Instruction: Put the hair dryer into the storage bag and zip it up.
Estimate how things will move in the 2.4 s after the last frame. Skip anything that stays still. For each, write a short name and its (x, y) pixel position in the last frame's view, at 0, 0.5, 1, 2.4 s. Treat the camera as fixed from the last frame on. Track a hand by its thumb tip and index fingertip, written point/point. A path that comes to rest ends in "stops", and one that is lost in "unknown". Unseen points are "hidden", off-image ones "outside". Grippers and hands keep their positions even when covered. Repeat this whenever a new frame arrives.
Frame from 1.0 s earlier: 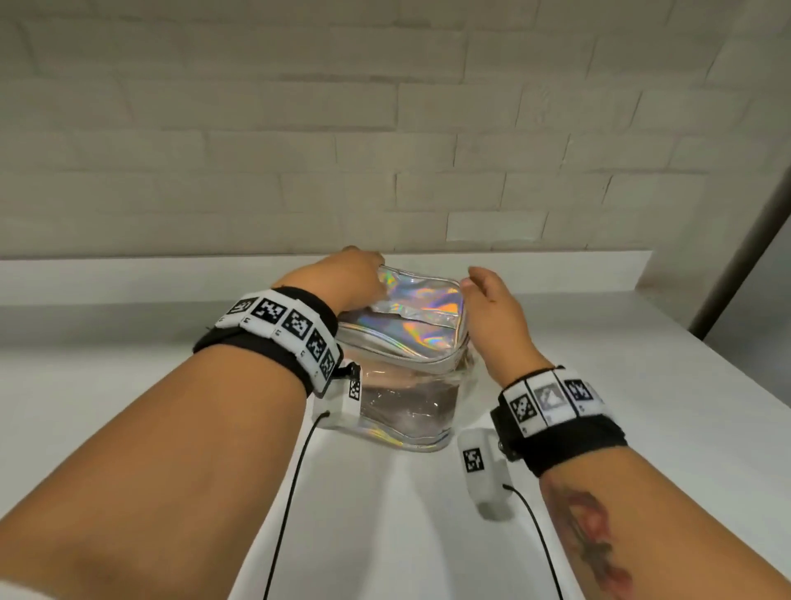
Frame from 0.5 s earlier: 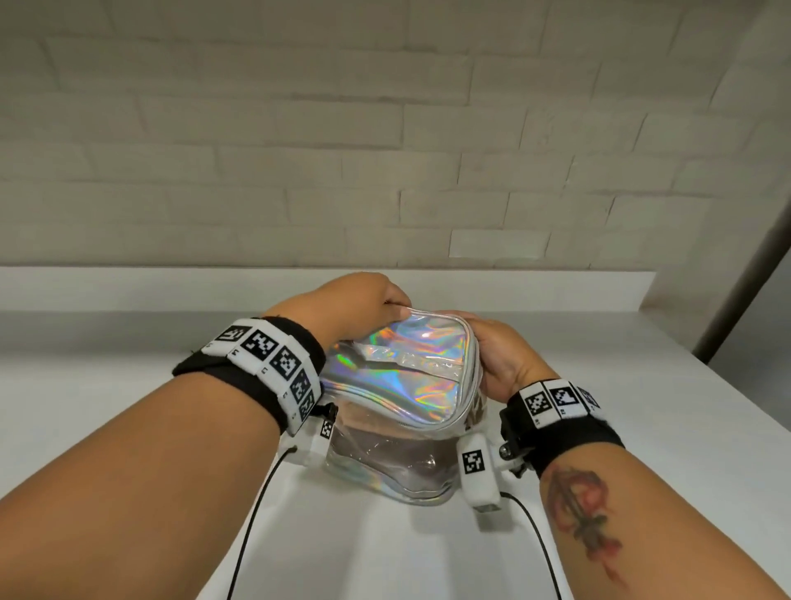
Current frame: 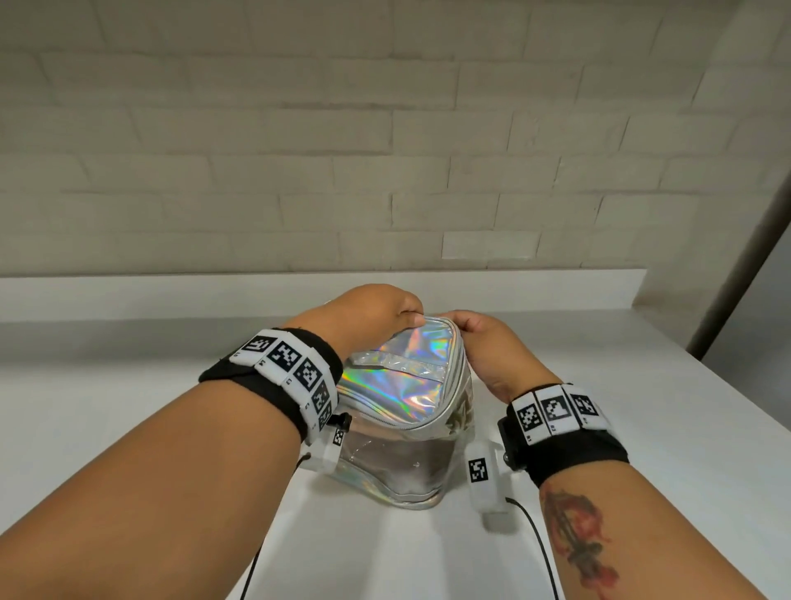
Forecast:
clear storage bag with holographic lid: (400, 409) (376, 377) (360, 375) (391, 382)
left hand: (420, 317)/(409, 329) (374, 288)/(365, 296) (363, 293)/(348, 298) (317, 306)/(319, 321)
right hand: (442, 335)/(427, 329) (457, 325)/(431, 325) (379, 385)/(392, 395) (406, 300)/(407, 305)

